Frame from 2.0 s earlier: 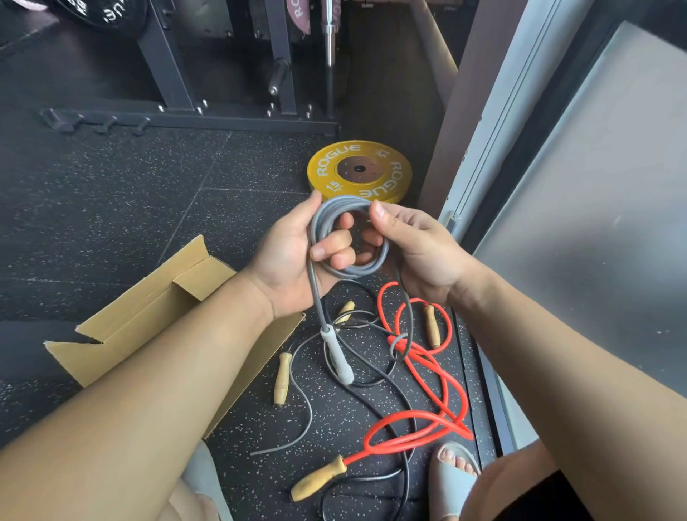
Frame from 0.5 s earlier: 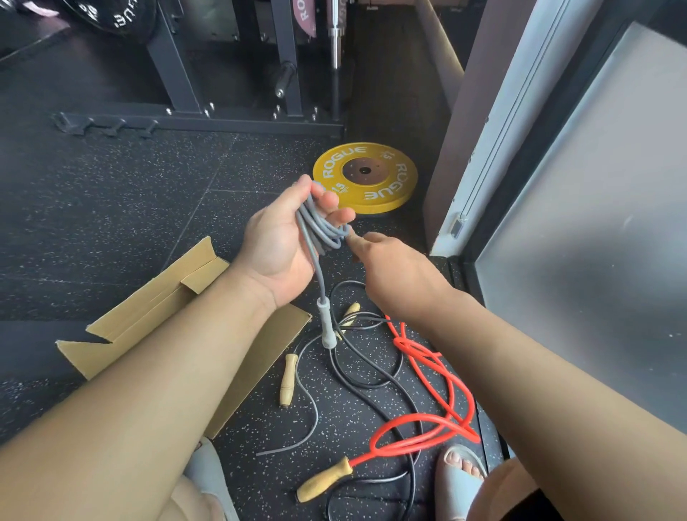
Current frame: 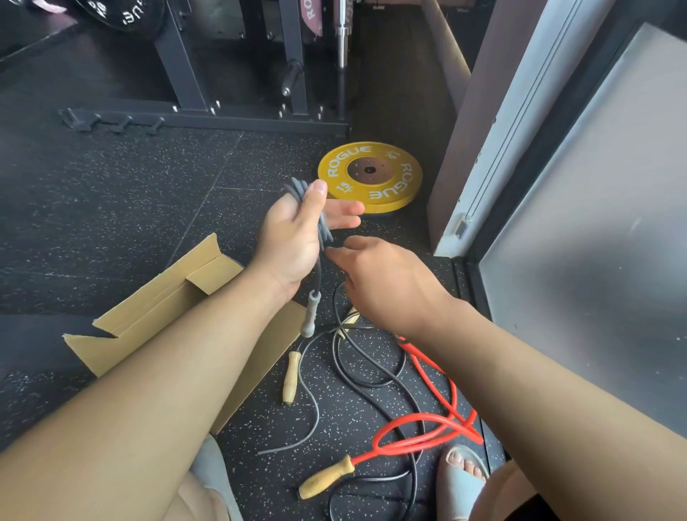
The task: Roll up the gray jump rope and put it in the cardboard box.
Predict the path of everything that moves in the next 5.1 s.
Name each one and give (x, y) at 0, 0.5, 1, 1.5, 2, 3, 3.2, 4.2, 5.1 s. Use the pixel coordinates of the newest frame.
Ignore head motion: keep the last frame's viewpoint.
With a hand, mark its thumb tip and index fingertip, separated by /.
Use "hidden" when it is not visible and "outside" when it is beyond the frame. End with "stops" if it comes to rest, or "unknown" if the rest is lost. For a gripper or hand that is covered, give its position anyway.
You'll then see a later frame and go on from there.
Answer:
gray jump rope: (318, 220) (351, 254) (361, 258) (343, 230) (311, 206) (312, 216) (343, 252) (370, 253) (378, 271)
left hand: (322, 184)/(347, 208) (361, 236)/(350, 273) (354, 202)/(363, 248) (326, 179)/(342, 209) (292, 169)/(307, 186) (342, 208)/(343, 243) (355, 239)/(347, 273) (368, 207)/(371, 243) (369, 279)/(384, 277)
right hand: (353, 270)/(330, 258) (342, 263)/(372, 245) (388, 223)/(396, 248) (377, 218)/(368, 239) (369, 238)/(353, 238) (343, 272)/(351, 278) (335, 279)/(359, 258) (368, 261)/(355, 251) (367, 260)/(367, 238)

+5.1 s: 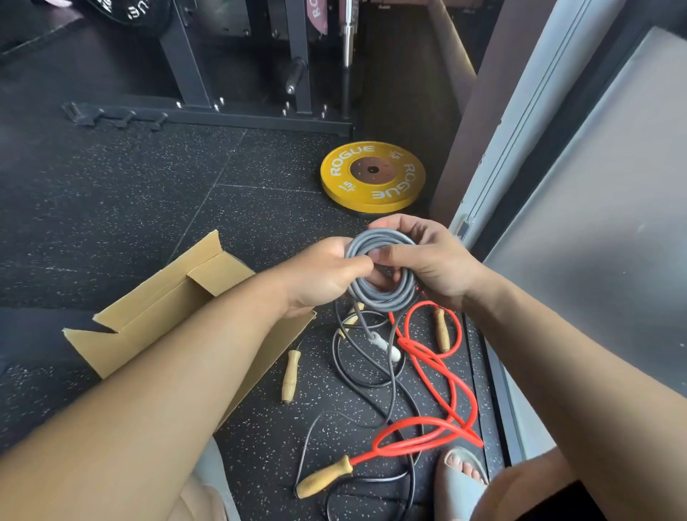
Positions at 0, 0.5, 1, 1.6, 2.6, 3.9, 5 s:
gray jump rope: (381, 271) (378, 277) (381, 264) (378, 268) (299, 184) (365, 279) (307, 211)
left hand: (372, 279)/(387, 277) (368, 255)/(365, 252) (366, 258)/(373, 253) (359, 209)/(392, 263) (264, 136)/(291, 166) (374, 239)/(366, 279) (308, 173)/(313, 206)
right hand: (370, 260)/(371, 237) (368, 271)/(365, 238) (375, 247)/(365, 230) (374, 216)/(388, 230) (378, 234)/(373, 231) (352, 254)/(377, 237) (350, 260)/(335, 249)

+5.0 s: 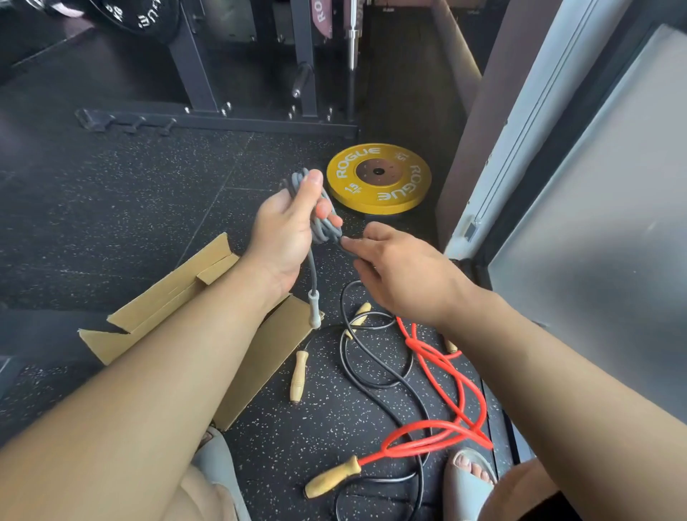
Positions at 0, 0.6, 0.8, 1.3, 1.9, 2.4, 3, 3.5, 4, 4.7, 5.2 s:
gray jump rope: (317, 213) (367, 263) (379, 284) (362, 237) (322, 215) (361, 256) (373, 260) (368, 236) (346, 220) (373, 252) (376, 260)
left hand: (317, 175)/(323, 208) (375, 241)/(378, 276) (389, 236)/(383, 280) (336, 180)/(362, 216) (326, 179)/(335, 212) (378, 240)/(385, 262) (388, 230)/(381, 267) (380, 215)/(395, 232) (340, 205)/(352, 235) (371, 229)/(364, 249) (368, 230)/(369, 249)
right hand: (359, 261)/(344, 250) (357, 276)/(386, 255) (379, 250)/(398, 245) (394, 237)/(378, 254) (366, 261)/(350, 255) (363, 276)/(381, 255) (400, 229)/(403, 228) (403, 213)/(420, 200) (392, 241)/(379, 224) (369, 238)/(404, 234) (381, 257)/(370, 243)

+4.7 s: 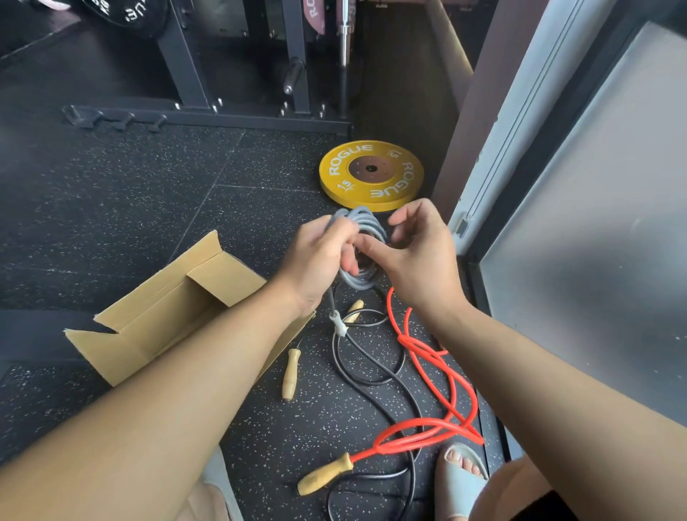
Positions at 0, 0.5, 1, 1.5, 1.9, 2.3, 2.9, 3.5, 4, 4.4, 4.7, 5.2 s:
gray jump rope: (360, 248) (363, 256) (366, 254) (362, 243) (357, 237) (351, 235) (357, 259) (356, 262) (365, 271) (365, 271) (364, 260) (375, 252)
left hand: (357, 225)/(350, 245) (355, 226)/(356, 245) (370, 228)/(378, 234) (358, 213)/(347, 233) (354, 209)/(343, 229) (348, 205)/(336, 230) (369, 232)/(362, 251) (336, 187)/(380, 243) (362, 211)/(373, 249) (356, 209)/(361, 256) (350, 193)/(364, 232) (360, 235)/(356, 225)
right hand: (356, 234)/(391, 230) (368, 254)/(357, 240) (363, 248)/(347, 233) (377, 224)/(351, 227) (424, 229)/(428, 225) (417, 236)/(416, 241) (363, 229)/(343, 237) (352, 259)/(342, 243) (358, 219)/(347, 242) (348, 254)/(346, 247) (352, 227)/(349, 226) (363, 209)/(366, 219)

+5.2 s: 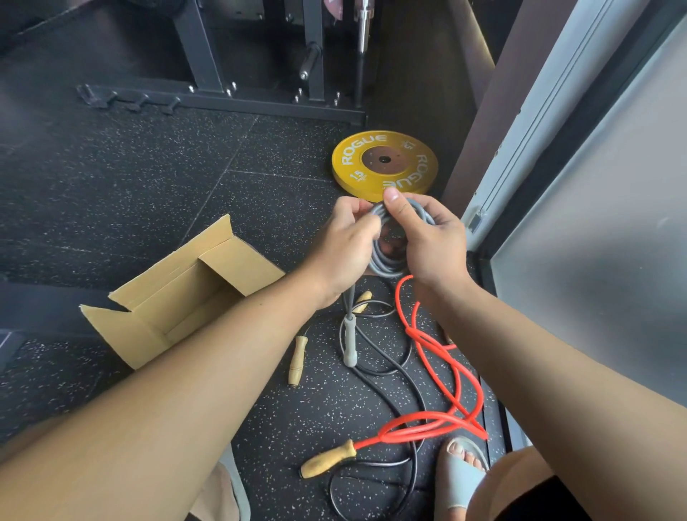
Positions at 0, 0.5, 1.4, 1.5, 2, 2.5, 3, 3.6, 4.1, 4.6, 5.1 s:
gray jump rope: (395, 240) (404, 234) (402, 234) (401, 234) (392, 242) (381, 242) (385, 240) (380, 229) (398, 235) (383, 241) (366, 246)
left hand: (382, 221)/(376, 212) (370, 269)/(374, 247) (304, 210)/(308, 198) (298, 205)/(302, 193) (283, 203)/(286, 192) (316, 227)/(317, 215) (388, 224)/(403, 222) (385, 286)/(378, 241) (325, 262)/(349, 266) (349, 259)/(355, 245) (363, 258)/(369, 248)
right hand: (385, 196)/(387, 206) (400, 188)/(401, 201) (404, 194)/(405, 207) (402, 196)/(403, 208) (387, 205)/(388, 215) (379, 200)/(373, 219) (387, 203)/(391, 211) (379, 207)/(394, 216) (406, 196)/(409, 213) (388, 199)/(374, 224) (369, 211)/(365, 228)

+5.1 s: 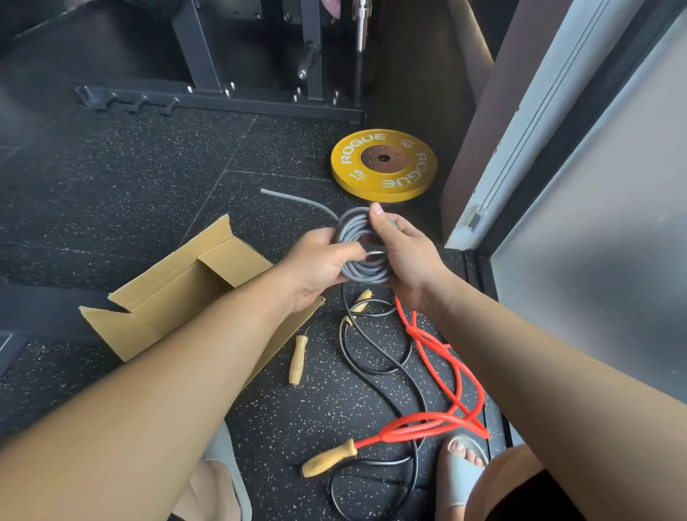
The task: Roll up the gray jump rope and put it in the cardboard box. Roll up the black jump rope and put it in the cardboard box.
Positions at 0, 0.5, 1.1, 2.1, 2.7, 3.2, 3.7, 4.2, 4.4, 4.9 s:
gray jump rope: (364, 245) (236, 279) (193, 336) (209, 353) (204, 351) stops
cardboard box: (201, 301) (201, 301) (201, 301) (201, 301) (186, 312) (213, 314) (211, 312) (211, 316) (211, 314) (206, 310)
left hand: (361, 257)/(368, 247) (240, 282)/(241, 270) (199, 347)/(199, 327) (197, 354)/(209, 344) (209, 343)/(208, 328) (216, 317)/(216, 310) (190, 306)/(177, 274) (188, 305)/(182, 282) (200, 303)/(183, 276) (311, 330)/(311, 325)
right hand: (367, 210)/(363, 227) (243, 257)/(242, 258) (207, 336)/(214, 329) (228, 355)/(232, 353) (230, 305)/(229, 299) (274, 284)/(271, 264) (279, 276)/(272, 266) (285, 278)/(274, 269) (278, 277)/(272, 266) (350, 331)/(349, 323)

